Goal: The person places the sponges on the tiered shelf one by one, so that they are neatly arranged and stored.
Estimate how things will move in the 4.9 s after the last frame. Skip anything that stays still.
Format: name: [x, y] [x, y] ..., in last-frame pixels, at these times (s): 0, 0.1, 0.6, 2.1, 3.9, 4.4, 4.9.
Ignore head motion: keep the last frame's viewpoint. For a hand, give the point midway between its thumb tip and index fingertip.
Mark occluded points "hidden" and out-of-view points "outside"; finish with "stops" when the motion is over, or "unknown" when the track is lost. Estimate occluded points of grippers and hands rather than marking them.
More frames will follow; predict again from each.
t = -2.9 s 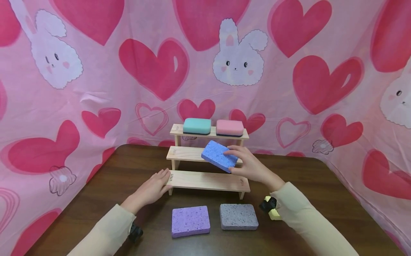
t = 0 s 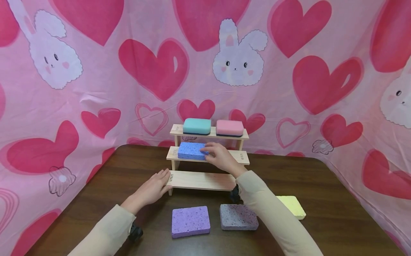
right hand: [202, 154] [203, 154] [209, 156] [253, 174] [288, 210] stops

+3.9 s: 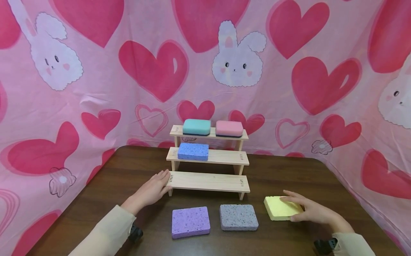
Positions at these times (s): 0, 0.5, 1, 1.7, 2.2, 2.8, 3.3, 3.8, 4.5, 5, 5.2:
yellow sponge: [283, 208] [282, 207] [282, 206] [279, 193] [273, 181] [266, 168] [257, 162] [246, 157] [233, 155] [230, 155] [230, 155]
right hand: [287, 210] [287, 210] [286, 208] [284, 195] [277, 184] [270, 171] [261, 164] [250, 159] [237, 157] [233, 157] [233, 156]

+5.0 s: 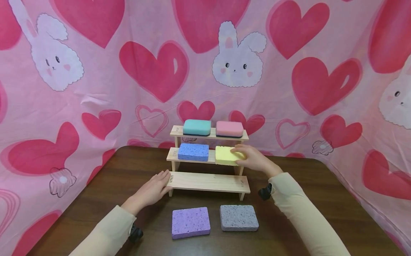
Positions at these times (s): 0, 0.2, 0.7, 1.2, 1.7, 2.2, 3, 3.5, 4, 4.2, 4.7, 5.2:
right hand: [233, 158] [233, 157] [233, 156] [233, 156] [237, 156] [239, 171] [240, 207] [245, 218] [245, 224] [245, 224] [247, 224] [247, 217]

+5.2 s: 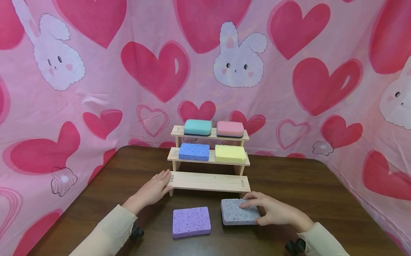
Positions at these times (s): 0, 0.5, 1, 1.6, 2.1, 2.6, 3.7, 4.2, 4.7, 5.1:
gray speckled sponge: [240, 212] [237, 204] [230, 197] [218, 190] [207, 186] [200, 185] [193, 179] stops
right hand: [248, 217] [244, 210] [237, 203] [226, 195] [214, 191] [206, 190] [198, 182] stops

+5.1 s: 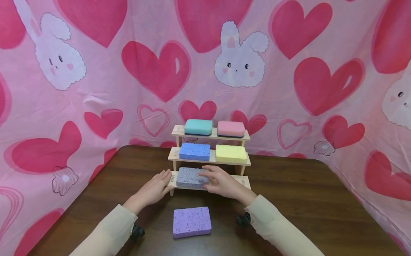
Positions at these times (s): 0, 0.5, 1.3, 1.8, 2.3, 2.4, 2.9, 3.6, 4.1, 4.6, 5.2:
purple speckled sponge: [192, 222] [192, 222] [192, 222] [192, 222] [192, 222] [192, 223] [192, 222] [197, 214] [205, 203] [214, 192] [226, 181]
right hand: [201, 183] [201, 197] [200, 222] [199, 229] [199, 229] [199, 229] [199, 229] [205, 221] [213, 210] [222, 200] [234, 189]

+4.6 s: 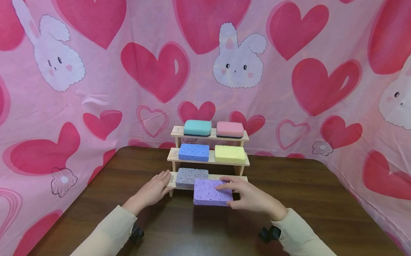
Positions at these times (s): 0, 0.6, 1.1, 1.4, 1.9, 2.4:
purple speckled sponge: [213, 192] [225, 181] [230, 180] stops
right hand: [222, 200] [233, 189] [238, 187] stops

